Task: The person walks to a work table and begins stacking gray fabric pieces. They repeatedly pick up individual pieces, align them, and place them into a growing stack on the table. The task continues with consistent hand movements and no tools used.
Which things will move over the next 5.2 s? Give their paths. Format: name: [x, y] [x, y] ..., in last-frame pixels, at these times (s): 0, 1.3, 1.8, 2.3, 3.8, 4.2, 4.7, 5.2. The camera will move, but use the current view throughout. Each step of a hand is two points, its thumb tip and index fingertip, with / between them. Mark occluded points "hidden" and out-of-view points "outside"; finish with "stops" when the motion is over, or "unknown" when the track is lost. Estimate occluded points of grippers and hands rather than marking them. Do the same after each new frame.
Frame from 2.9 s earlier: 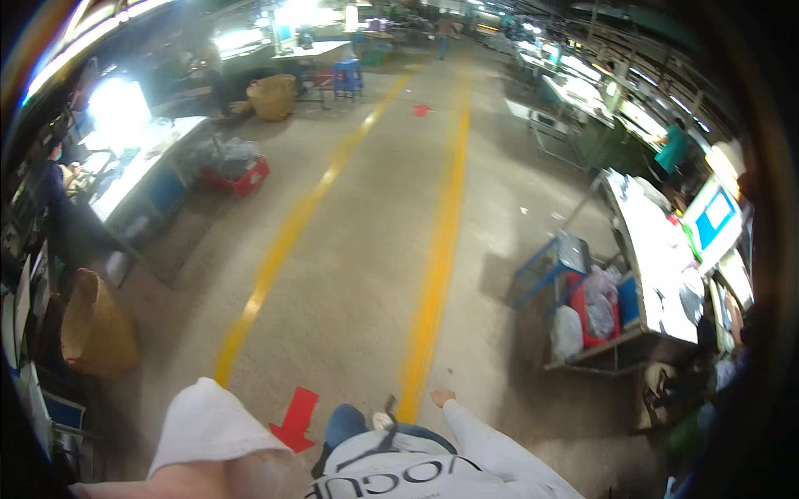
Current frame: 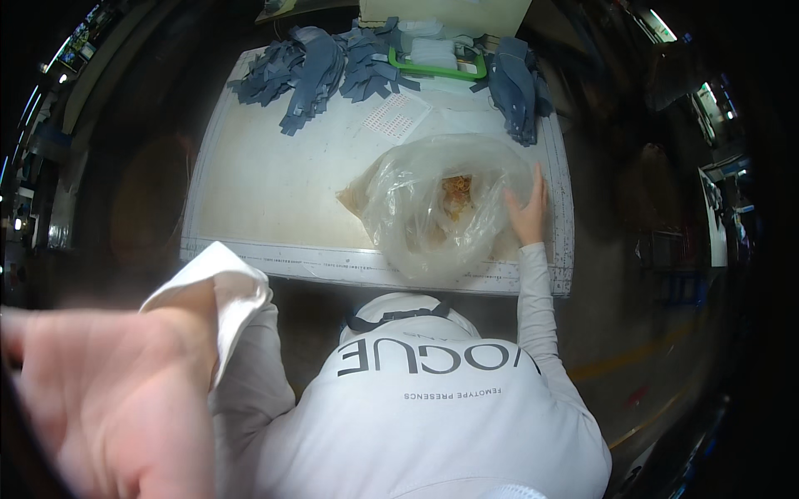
clear plastic bag: [439, 203] outside [451, 31] stops
stack of curved gray fabric pieces: [315, 75] [315, 75] [315, 75] [318, 67] [334, 160] [338, 162] [343, 163] [401, 200]
right hand: [502, 190]/[531, 162] outside [462, 79]/[462, 59] [419, 185]/[417, 164] [390, 167]/[385, 172] [357, 183]/[383, 179] [360, 188]/[384, 170] [446, 218]/[439, 190]

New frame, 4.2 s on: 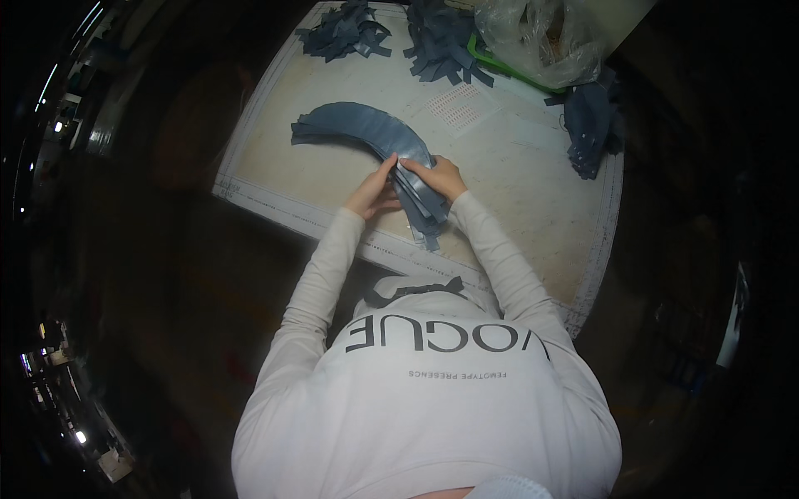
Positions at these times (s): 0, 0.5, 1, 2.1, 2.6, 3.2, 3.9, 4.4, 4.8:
stack of curved gray fabric pieces: [387, 140] [390, 142] [436, 199] [451, 202] stops
curved gray fabric piece: hidden hidden hidden [440, 217] [447, 215] [455, 201] [493, 151] [489, 157] [501, 161]
left hand: [391, 153]/[402, 171] [402, 150]/[414, 164] [441, 223]/[449, 230] [397, 215]/[394, 199] [406, 210]/[407, 196] [419, 206]/[421, 181] [386, 149]/[385, 140] [412, 215]/[405, 191] [413, 215]/[404, 192]
right hand: [402, 163]/[431, 164] [404, 170]/[434, 156] [482, 226]/[484, 194] [491, 240]/[492, 235] [496, 226]/[498, 216] [501, 214]/[505, 199] [538, 163]/[541, 158] [530, 189]/[535, 177] [477, 212]/[484, 191]

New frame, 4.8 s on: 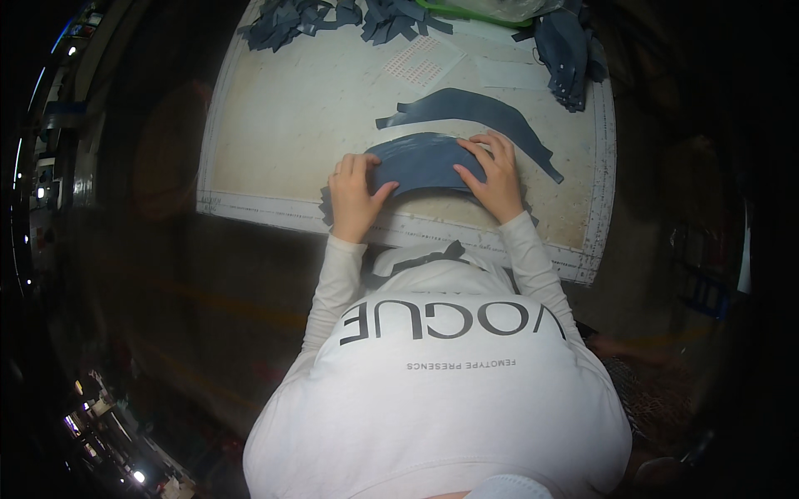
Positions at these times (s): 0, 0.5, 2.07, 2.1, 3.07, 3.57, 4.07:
curved gray fabric piece: [424, 162] [427, 205] [438, 164] [438, 164] [432, 155] stops
left hand: [393, 185]/[377, 164] [381, 214]/[380, 201] [385, 179]/[382, 159] [385, 179]/[381, 160] unknown
right hand: [460, 168]/[463, 144] [473, 202]/[474, 194] [462, 173]/[469, 166] [462, 173]/[468, 166] [459, 164]/[467, 155] [450, 158]/[458, 149] [449, 159]/[458, 147]

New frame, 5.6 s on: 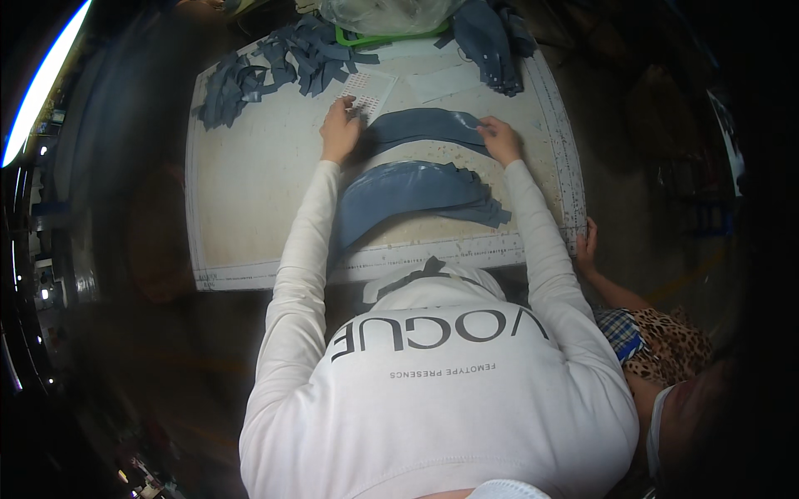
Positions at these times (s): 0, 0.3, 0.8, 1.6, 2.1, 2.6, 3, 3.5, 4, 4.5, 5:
stack of curved gray fabric pieces: [409, 190] [409, 190] [409, 190] [409, 190] [395, 183] [400, 187] [408, 163] [416, 159] [401, 176] stops
curved gray fabric piece: hidden hidden hidden hidden hidden hidden hidden hidden [418, 181] [402, 190] [395, 172]
left hand: [361, 117]/[353, 98] [380, 145]/[374, 113] [370, 138]/[365, 114] [374, 222]/[352, 188] [352, 233]/[325, 190] [348, 225]/[324, 185] [363, 207]/[343, 164] [380, 185]/[362, 159] [371, 199]/[366, 191] [366, 213]/[358, 199] [350, 189]/[343, 179]
right hand: [477, 127]/[480, 121] [473, 132]/[476, 125] [471, 147]/[474, 120] [432, 185]/[434, 167] [428, 190]/[443, 158] [419, 199]/[443, 169] [441, 175]/[470, 149] [451, 167]/[456, 145] [458, 194]/[467, 190] [448, 174]/[448, 166] [443, 167]/[443, 154]

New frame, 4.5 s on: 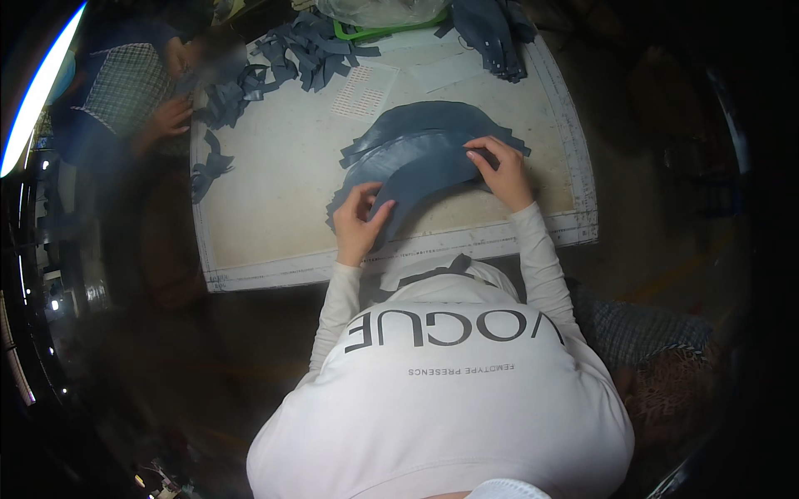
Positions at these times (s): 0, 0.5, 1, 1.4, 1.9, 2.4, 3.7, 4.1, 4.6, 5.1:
curved gray fabric piece: [424, 175] [415, 156] [414, 155] [421, 117] [426, 111] [426, 111] [426, 111] [426, 111] hidden hidden
curved gray fabric piece: hidden hidden hidden hidden hidden [422, 148] [423, 148] [431, 142] [424, 109] [425, 105]
left hand: [388, 202]/[378, 188] [368, 177]/[361, 167] [368, 172]/[359, 165] [355, 135]/[349, 124] [372, 172]/[360, 156] [385, 175]/[369, 152] [371, 177]/[361, 154] [381, 174]/[370, 153] [401, 113]/[386, 81] [374, 119]/[371, 111]
right hand: [473, 154]/[472, 146] [466, 148]/[465, 135] [466, 140]/[470, 132] [476, 111]/[474, 103] [482, 109]/[479, 102] [463, 145]/[466, 136] [474, 148]/[481, 131] [484, 137]/[495, 129] [457, 77]/[449, 69] [489, 107]/[482, 98]

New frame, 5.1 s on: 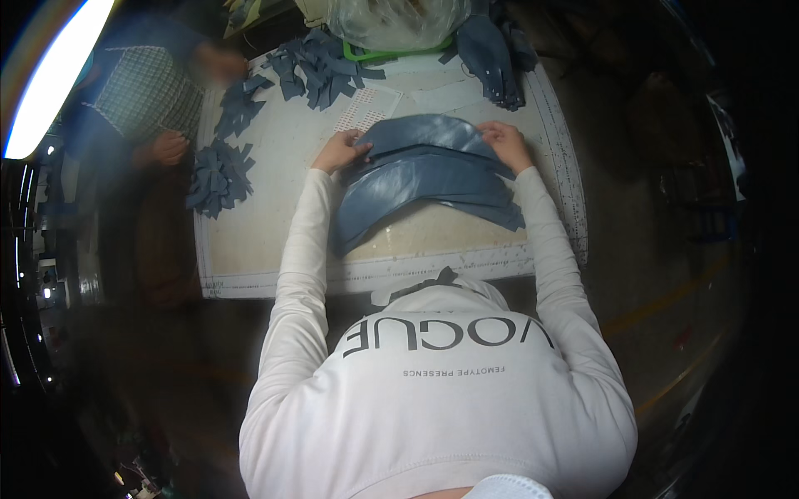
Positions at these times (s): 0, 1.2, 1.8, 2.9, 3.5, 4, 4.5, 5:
curved gray fabric piece: hidden [417, 209] [418, 177] [422, 125] [425, 143] [424, 141] [414, 141] [414, 141]
left hand: [373, 145]/[371, 135] [371, 234]/[364, 230] [367, 202]/[361, 192] [367, 144]/[365, 134] [341, 169]/[336, 161] [348, 197]/[346, 197] [364, 236]/[336, 230] [362, 227]/[342, 208]
right hand: [482, 138]/[477, 128] [470, 205]/[474, 197] [467, 164]/[463, 153] [476, 131]/[475, 119] [508, 159]/[508, 142] [485, 165]/[479, 137] [435, 175]/[433, 155] [444, 182]/[443, 172]

